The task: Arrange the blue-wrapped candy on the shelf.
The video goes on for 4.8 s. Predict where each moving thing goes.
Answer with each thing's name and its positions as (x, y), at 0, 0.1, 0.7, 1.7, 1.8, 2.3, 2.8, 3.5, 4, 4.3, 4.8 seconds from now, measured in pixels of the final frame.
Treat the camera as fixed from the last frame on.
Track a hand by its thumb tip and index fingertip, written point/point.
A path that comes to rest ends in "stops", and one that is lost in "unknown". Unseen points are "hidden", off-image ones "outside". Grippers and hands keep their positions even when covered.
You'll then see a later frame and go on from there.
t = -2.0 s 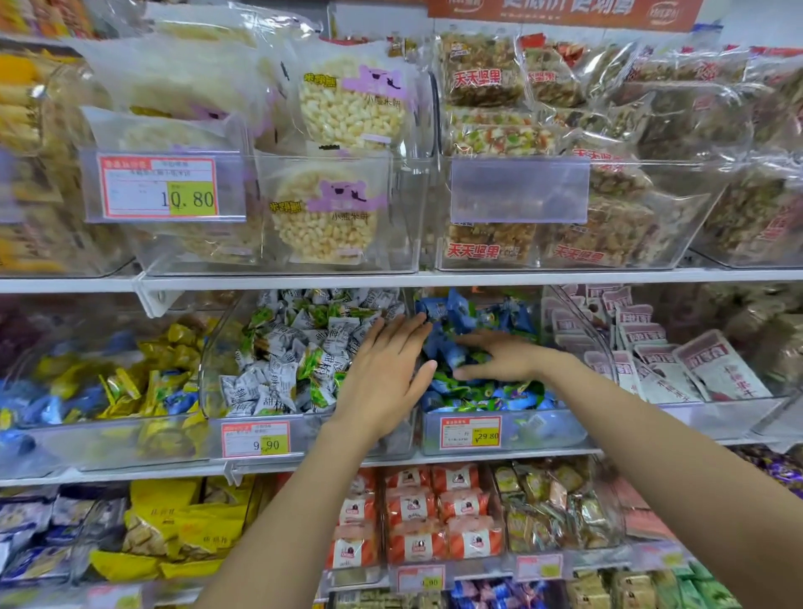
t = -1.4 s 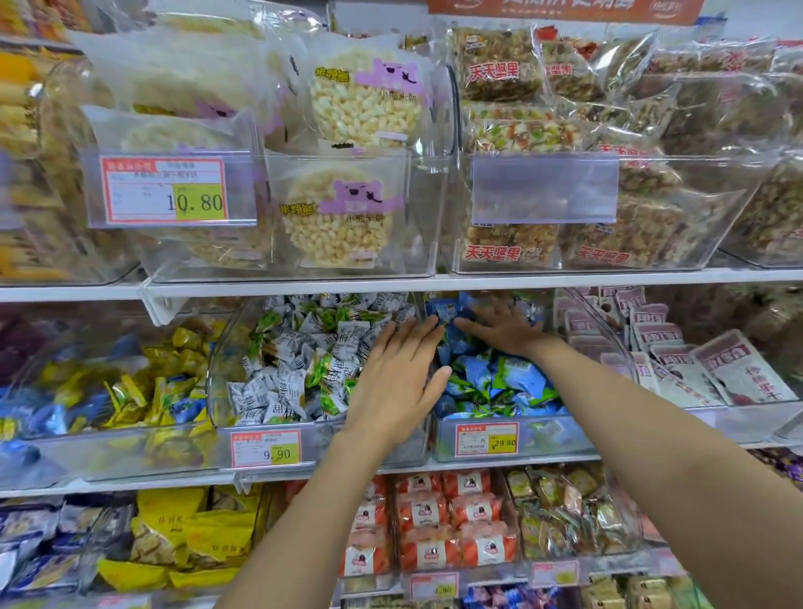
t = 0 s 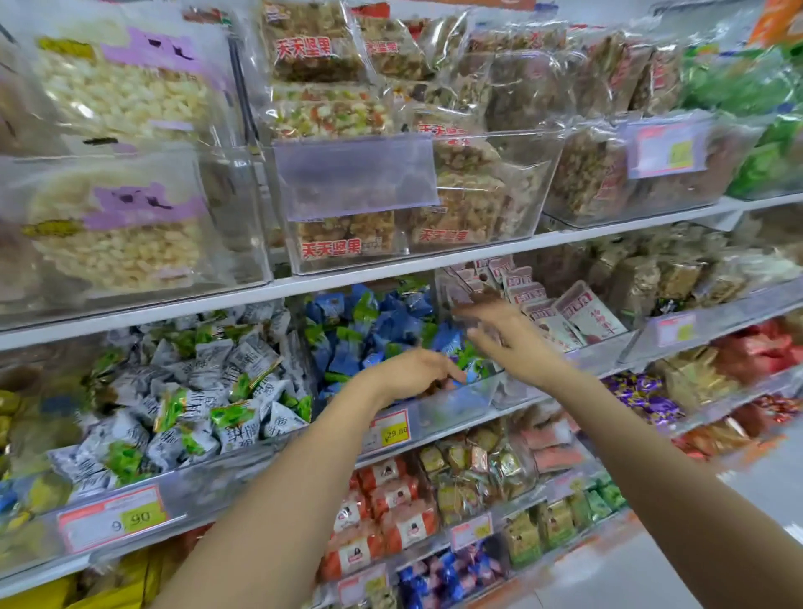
left hand: (449, 368)/(461, 385) (449, 367)/(456, 369) (386, 331)/(392, 332) (312, 361)/(324, 343) (312, 360)/(322, 342) (186, 378)/(201, 367) (40, 453)/(58, 395) (46, 449)/(60, 389) (47, 445)/(56, 389) (29, 455)/(57, 394) (45, 448)/(59, 394)
right hand: (469, 330)/(455, 318) (468, 338)/(456, 318) (463, 328)/(449, 312) (368, 342)/(374, 325) (345, 340)/(345, 313) (278, 369)/(268, 361) (153, 370)/(171, 326) (155, 436)/(171, 379) (103, 459)/(126, 468) (150, 396)/(158, 378) (210, 331)/(185, 335)

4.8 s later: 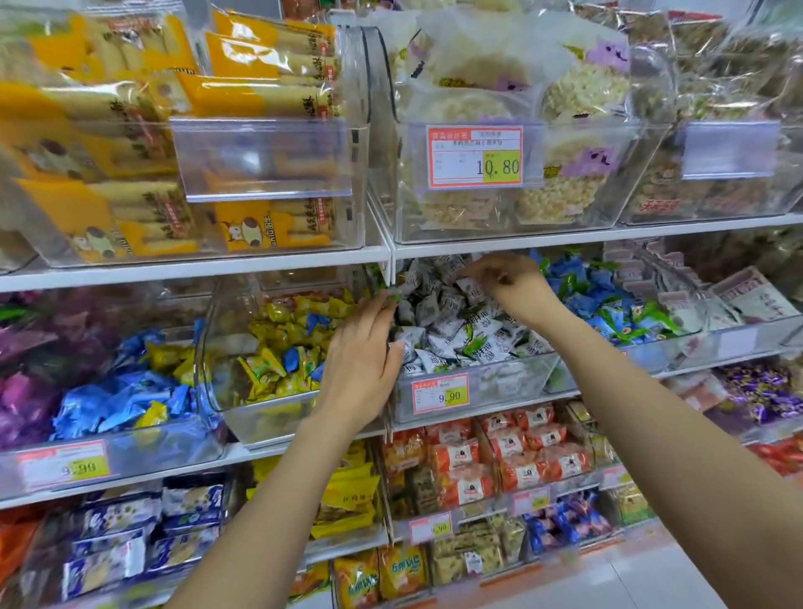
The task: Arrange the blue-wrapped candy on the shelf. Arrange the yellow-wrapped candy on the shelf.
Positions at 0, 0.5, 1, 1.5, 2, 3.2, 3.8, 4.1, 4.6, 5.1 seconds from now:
blue-wrapped candies: hidden hidden hidden hidden (245, 370) (178, 350) (170, 340) (182, 335) (166, 348) (158, 354)
blue-wrapped candy: hidden hidden hidden hidden (300, 327) (300, 327) (245, 342) (198, 323) hidden hidden
left hand: (399, 336)/(392, 302) (401, 333)/(394, 298) (404, 339)/(391, 295) (251, 386)/(254, 360) (206, 401)/(231, 371) (174, 341)/(173, 338) (179, 316)/(206, 320) (175, 320)/(183, 322) (153, 334)/(167, 326) (144, 341)/(156, 329)
right hand: (484, 269)/(461, 271) (438, 298)/(439, 283) (425, 319)/(424, 296) (310, 357)/(299, 350) (329, 369)/(334, 357) (287, 367)/(302, 351) (229, 355)/(243, 328) (241, 334)/(234, 316) (295, 333)/(311, 311) (287, 333)/(292, 328)

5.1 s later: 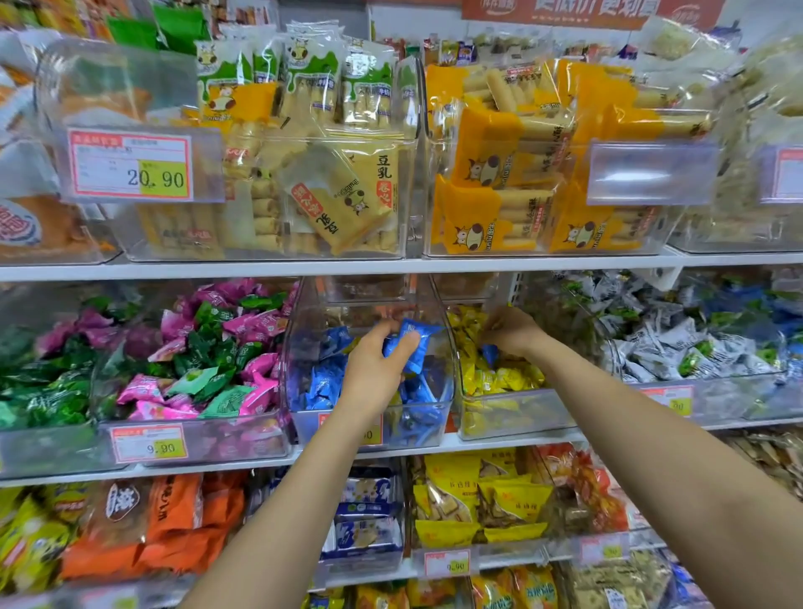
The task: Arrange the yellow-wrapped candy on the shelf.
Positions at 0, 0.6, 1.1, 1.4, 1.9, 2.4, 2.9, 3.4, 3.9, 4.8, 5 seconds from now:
blue-wrapped candy: (489, 355) (407, 326) hidden hidden hidden hidden hidden hidden hidden hidden hidden
yellow-wrapped candy: hidden hidden hidden (377, 389) (326, 342) (292, 336) (277, 324) (279, 323) (409, 319) hidden hidden
yellow-wrapped candies: hidden hidden hidden (341, 348) (344, 348) (346, 348) (348, 348) (349, 348) (481, 327) hidden hidden
left hand: (414, 329)/(404, 322) (405, 329)/(408, 332) (327, 377)/(325, 356) (320, 368)/(327, 355) (328, 339)/(334, 331) (284, 342)/(294, 326) (272, 329)/(281, 309) (277, 324)/(285, 307) (411, 319)/(410, 309) (319, 373)/(322, 359) (309, 377)/(320, 362)
right hand: (478, 337)/(482, 333) (420, 330)/(412, 315) (392, 378)/(395, 372) (388, 369)/(382, 375) (341, 326)/(341, 326) (379, 363)/(392, 352) (338, 354)/(348, 353) (341, 350)/(351, 347) (470, 307)/(473, 305) (371, 341)/(362, 331) (368, 350)/(376, 345)

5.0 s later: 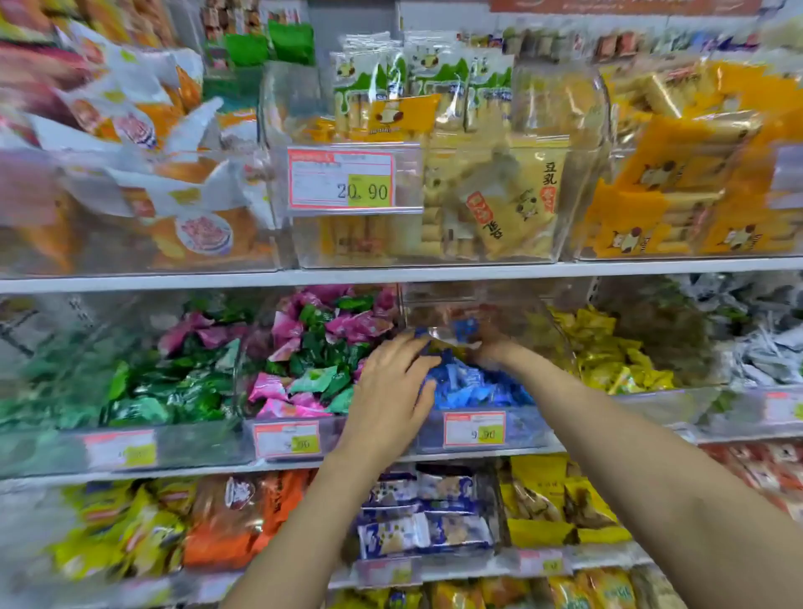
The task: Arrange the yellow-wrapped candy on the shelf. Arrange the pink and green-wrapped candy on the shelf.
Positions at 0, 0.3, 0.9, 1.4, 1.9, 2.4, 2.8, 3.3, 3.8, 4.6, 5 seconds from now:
yellow-wrapped candies: (452, 350) (445, 340) (440, 343) (458, 331) (553, 332) hidden hidden hidden hidden hidden hidden
mint-green wrapped candies: (314, 379) (314, 379) (314, 379) (314, 379) (314, 379) (314, 379) (314, 379) (314, 379) (326, 385) (278, 381) (252, 374)
mint-green wrapped candy: (343, 401) (343, 401) (343, 401) (343, 401) (343, 401) (343, 401) (343, 401) (343, 401) (343, 401) (346, 398) (327, 345)
left hand: (430, 377)/(433, 362) (422, 376)/(433, 358) (409, 365)/(417, 342) (447, 332)/(440, 314) (576, 326)/(546, 313) (530, 341)/(542, 333) (434, 393)/(437, 379) (410, 389)/(423, 365) (311, 384)/(314, 356) (294, 386)/(267, 366) (258, 371)/(262, 336)
right hand: (458, 350)/(462, 345) (443, 346)/(450, 339) (425, 344)/(426, 334) (460, 310)/(452, 306) (609, 309)/(607, 309) (564, 335)/(550, 336) (462, 371)/(458, 373) (449, 353)/(437, 353) (332, 393)/(334, 365) (335, 408)/(337, 384) (309, 342)/(321, 339)

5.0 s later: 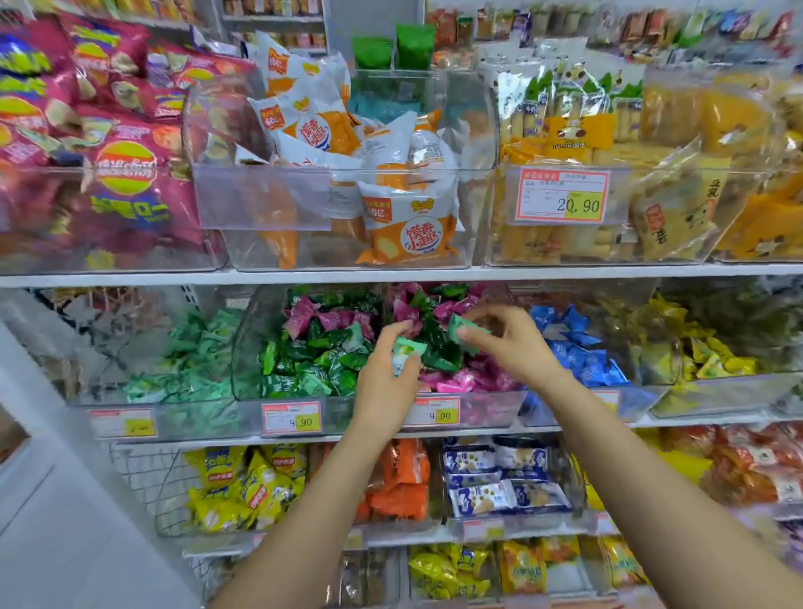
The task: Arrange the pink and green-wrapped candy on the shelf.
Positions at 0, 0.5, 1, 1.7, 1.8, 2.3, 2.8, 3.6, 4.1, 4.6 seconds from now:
mint-green wrapped candies: (405, 354) (279, 356) (249, 363) (240, 372) (223, 373) (147, 364) hidden hidden hidden hidden
mint-green wrapped candy: hidden hidden hidden (311, 376) (303, 355) (172, 357) hidden hidden hidden hidden
pink-wrapped candies: (301, 315) (301, 315) (301, 315) (301, 315) (301, 315) (301, 315) (301, 315) (293, 323) (259, 314) (251, 314)
left hand: (413, 351)/(415, 321) (284, 336)/(276, 329) (246, 343)/(250, 332) (239, 350)/(231, 337) (218, 349)/(218, 340) (144, 360)/(153, 345) (215, 380)/(237, 347) (230, 347)/(247, 337) (234, 310)/(238, 309) (234, 311)/(234, 293)
right hand: (456, 328)/(462, 325) (337, 330)/(338, 322) (334, 346)/(341, 339) (309, 359)/(311, 364) (300, 339)/(305, 345) (168, 340)/(173, 339) (304, 370)/(303, 356) (286, 331)/(294, 331) (298, 304)/(299, 296) (302, 329)/(318, 317)

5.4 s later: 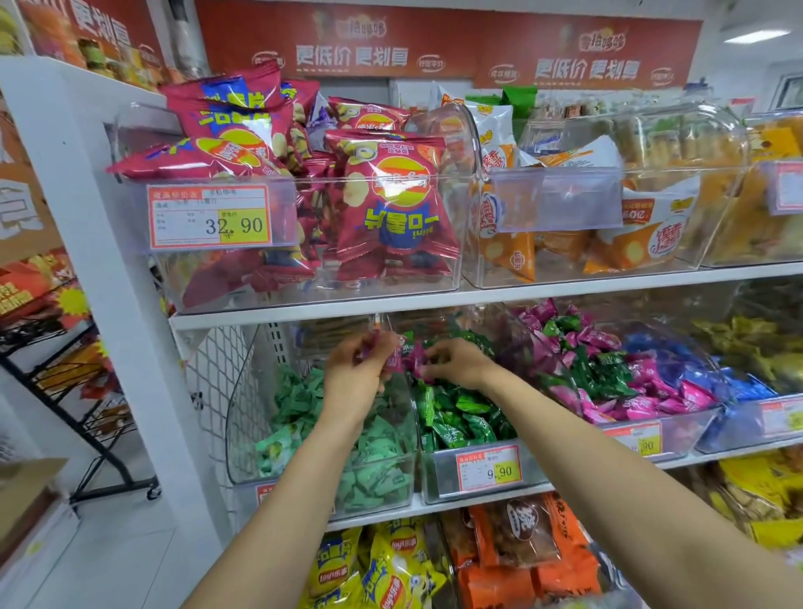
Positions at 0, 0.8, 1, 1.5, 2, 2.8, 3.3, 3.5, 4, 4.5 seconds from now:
pink-wrapped candies: (390, 355) (391, 366) (387, 371) (512, 355) hidden hidden hidden hidden hidden hidden
pink-wrapped candy: hidden (414, 359) (416, 358) (578, 328) hidden hidden hidden hidden hidden hidden
pink-wrapped candy: hidden hidden hidden hidden (494, 363) (462, 364) (432, 360) (398, 350) (387, 350) (385, 351)
pink-wrapped candy: hidden hidden hidden hidden hidden hidden hidden (470, 366) (459, 360) (451, 355)
left hand: (392, 331)/(396, 339) (390, 340)/(397, 347) (388, 345)/(391, 350) (545, 343)/(541, 349) (619, 364)/(604, 328) (437, 394)/(437, 383) (434, 339)/(422, 332) (408, 334)/(403, 335) (394, 331)/(391, 331) (390, 333)/(388, 332)
right hand: (418, 370)/(423, 362) (415, 370)/(413, 367) (419, 366)/(418, 365) (579, 338)/(581, 328) (640, 350)/(634, 337) (476, 371)/(479, 370) (450, 336)/(443, 345) (471, 346)/(471, 340) (460, 369)/(473, 355) (439, 367)/(452, 352)

